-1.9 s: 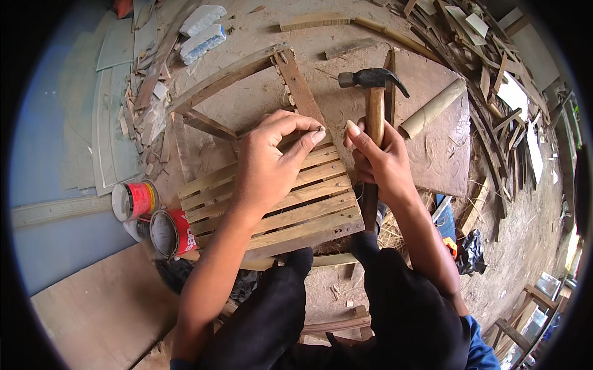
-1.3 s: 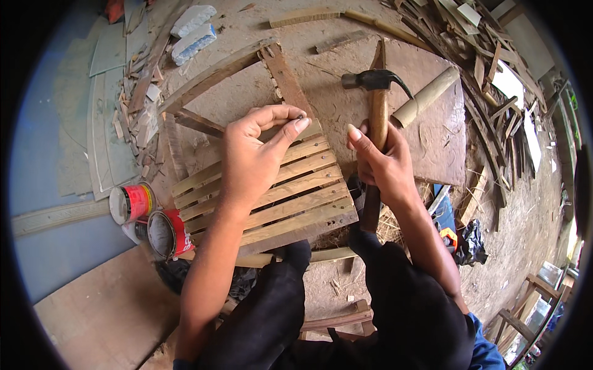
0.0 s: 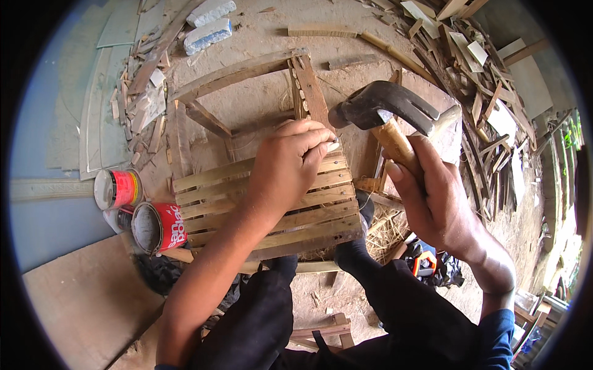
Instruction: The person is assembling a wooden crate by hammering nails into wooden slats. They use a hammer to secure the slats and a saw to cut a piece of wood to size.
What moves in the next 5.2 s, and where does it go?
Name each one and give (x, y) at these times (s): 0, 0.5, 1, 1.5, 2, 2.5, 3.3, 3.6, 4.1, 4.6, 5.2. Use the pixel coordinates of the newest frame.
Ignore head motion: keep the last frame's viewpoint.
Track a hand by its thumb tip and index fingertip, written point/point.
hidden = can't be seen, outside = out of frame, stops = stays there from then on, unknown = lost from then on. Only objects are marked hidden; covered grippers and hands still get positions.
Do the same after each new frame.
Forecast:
claw hammer with wooden handle: (395, 141) (395, 145) (418, 155) (402, 144) (399, 153) (399, 149) (387, 153) (380, 156) (398, 130) (379, 148) (376, 163)
left hand: (327, 147)/(327, 136) (327, 146)/(330, 135) (325, 146)/(328, 135) (328, 147)/(327, 135) (330, 147)/(326, 138) (318, 143)/(303, 146) (318, 145)/(279, 166) (316, 147)/(276, 165) (317, 145)/(284, 166) stops
right hand: (392, 177)/(397, 157) (397, 175)/(399, 160) (402, 173)/(406, 138) (396, 169)/(397, 148) (389, 172)/(389, 146) (396, 181)/(399, 154) (397, 188)/(394, 162) (391, 189)/(390, 162) (401, 164)/(398, 147) (390, 181)/(396, 166) (386, 195)/(392, 169)

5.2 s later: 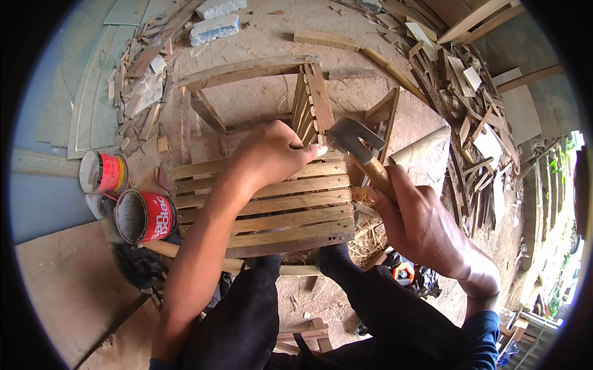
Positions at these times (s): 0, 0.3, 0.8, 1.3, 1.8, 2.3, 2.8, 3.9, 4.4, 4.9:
claw hammer with wooden handle: (374, 170) (372, 170) (368, 175) (381, 160) (373, 171) (400, 170) (381, 177) (380, 180) (391, 171) (399, 171)
left hand: (313, 152)/(283, 165) (313, 152)/(283, 166) (316, 150)/(287, 164) (317, 150)/(286, 166) (319, 149)/(285, 165) (315, 152)/(288, 165) (314, 152)/(290, 161) (321, 150)/(293, 163) (312, 134)/(289, 157) (310, 135)/(293, 163)
right hand: (381, 201)/(388, 177) (380, 202)/(388, 186) (384, 212)/(384, 169) (388, 203)/(392, 165) (384, 204)/(387, 162) (388, 198)/(397, 161) (381, 209)/(385, 178) (379, 203)/(386, 190) (395, 208)/(392, 200) (404, 210)/(400, 199)

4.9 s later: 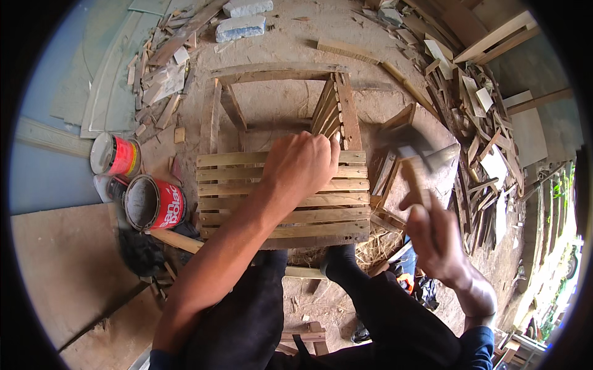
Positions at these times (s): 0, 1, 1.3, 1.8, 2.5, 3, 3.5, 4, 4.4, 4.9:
claw hammer with wooden handle: (414, 180) (454, 202) (421, 173) (389, 187) (395, 187) hidden (388, 311) (353, 313) (386, 361) (386, 361)
wide bamboo piece: (442, 155) (442, 155) (442, 155) (442, 155) (442, 155) (442, 155) (442, 155) (442, 155) (442, 155) (466, 175)
left hand: (333, 140)/(315, 165) (334, 144)/(313, 165) (332, 140)/(314, 164) (331, 140)/(312, 163) (330, 137)/(310, 158) (337, 129)/(317, 141) (307, 209)/(304, 161) (313, 246)/(306, 209) (409, 243)/(407, 219) (392, 183)/(408, 161)
right hand: (417, 216)/(413, 206) (433, 219)/(410, 217) (422, 195)/(407, 216) (390, 213)/(387, 224) (390, 200)/(387, 221) (463, 185)/(431, 202) (372, 283)/(372, 292) (339, 301)/(346, 301) (386, 263)/(395, 261) (393, 170)/(399, 151)

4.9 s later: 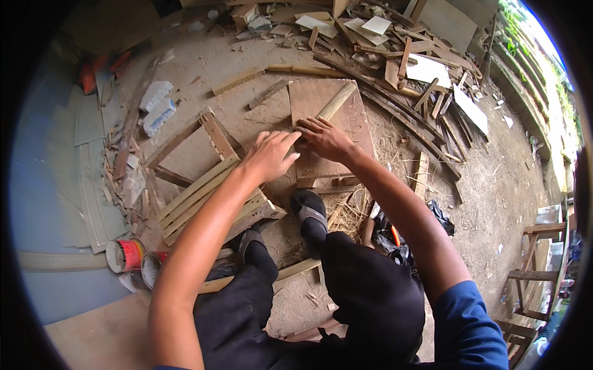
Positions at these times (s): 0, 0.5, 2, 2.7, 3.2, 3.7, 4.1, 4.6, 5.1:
machete with wooden handle: (373, 213) (373, 213) (397, 203) (398, 96) (380, 99) (376, 102) (378, 94) (396, 86) (380, 96)
wide bamboo piece: (335, 103) (340, 100) (329, 97) (358, 127) (354, 128) (351, 131) (352, 130) (362, 123) (356, 127)
left hand: (295, 156)/(297, 131) (291, 142)/(290, 132) (301, 95)/(296, 92) (363, 134)/(357, 123) (356, 134)/(351, 122) (356, 140)/(352, 127) (353, 141)/(348, 137) (362, 137)/(353, 140) (353, 149)/(345, 137)
right hand: (304, 145)/(298, 128) (329, 142)/(316, 134) (386, 226)/(389, 231) (371, 172)/(396, 122) (362, 178)/(385, 127) (361, 177)/(383, 128) (364, 177)/(387, 125) (370, 178)/(404, 124) (365, 174)/(396, 128)

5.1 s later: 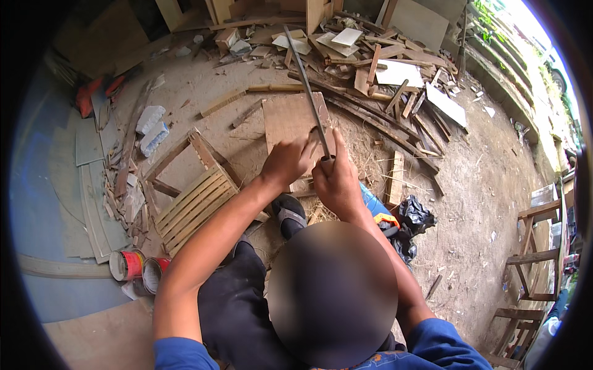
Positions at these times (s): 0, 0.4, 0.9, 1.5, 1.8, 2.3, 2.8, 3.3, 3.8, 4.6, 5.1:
machete with wooden handle: (311, 102) (322, 93) (321, 82) (306, 106) (294, 123) (309, 139) (318, 149) (311, 160) (328, 196) (301, 145) (320, 127)
wide bamboo piece: (314, 132) (319, 135) (322, 115) (320, 116) (302, 118) (309, 110) (334, 121) (281, 121) (291, 130) (255, 118) (263, 127)
narrow bamboo strip: hidden hidden hidden hidden hidden hidden hidden (286, 111) (310, 159) (296, 126) (296, 126)
left hand: (312, 151)/(307, 142) (277, 128)/(270, 112) (260, 104)/(253, 92) (293, 124)/(273, 82) (316, 129)/(282, 85) (324, 110)/(326, 108) (346, 130)/(346, 123) (281, 86)/(290, 84) (306, 155)/(317, 135) (228, 81)/(246, 86) (253, 108)/(259, 103)
right hand: (319, 169)/(342, 126) (327, 158)/(347, 124) (321, 154)/(333, 129) (315, 157)/(320, 154) (304, 161)/(310, 158) (310, 166)/(317, 165) (317, 171)/(320, 175) (315, 196)/(320, 201) (330, 238)/(333, 234) (304, 176)/(314, 172) (311, 162)/(319, 162)

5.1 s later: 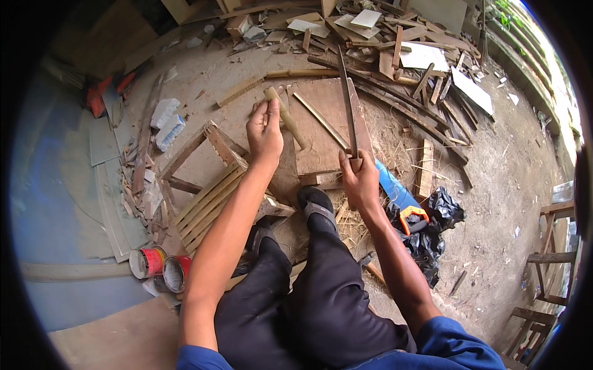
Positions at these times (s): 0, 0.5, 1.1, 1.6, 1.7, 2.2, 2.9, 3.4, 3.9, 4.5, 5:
machete with wooden handle: (349, 116) (300, 103) (301, 103) (298, 128) (301, 131) (322, 150) (432, 108) (326, 73) (312, 102) (301, 111) (298, 118)
wide bamboo piece: (286, 117) (297, 136) (306, 140) (299, 143) (299, 144) (297, 138) (347, 129) (331, 134) (294, 140) (299, 143) (298, 145)
left hand: (274, 98)/(281, 92) (299, 141)/(293, 136) (306, 145)/(300, 141) (290, 145)/(285, 140) (287, 145)/(283, 141) (280, 140)/(277, 135) (288, 146)/(292, 144) (330, 144)/(332, 125) (302, 144)/(295, 139) (305, 146)/(297, 142) (301, 149)/(294, 146)
right hand: (341, 156)/(349, 155) (312, 172)/(317, 162) (314, 175)/(319, 168) (310, 181)/(316, 175) (312, 182)/(318, 176) (328, 190)/(336, 194) (384, 116)/(383, 132) (322, 152)/(327, 136) (317, 177)/(323, 161) (314, 181)/(320, 163) (316, 186)/(320, 172)

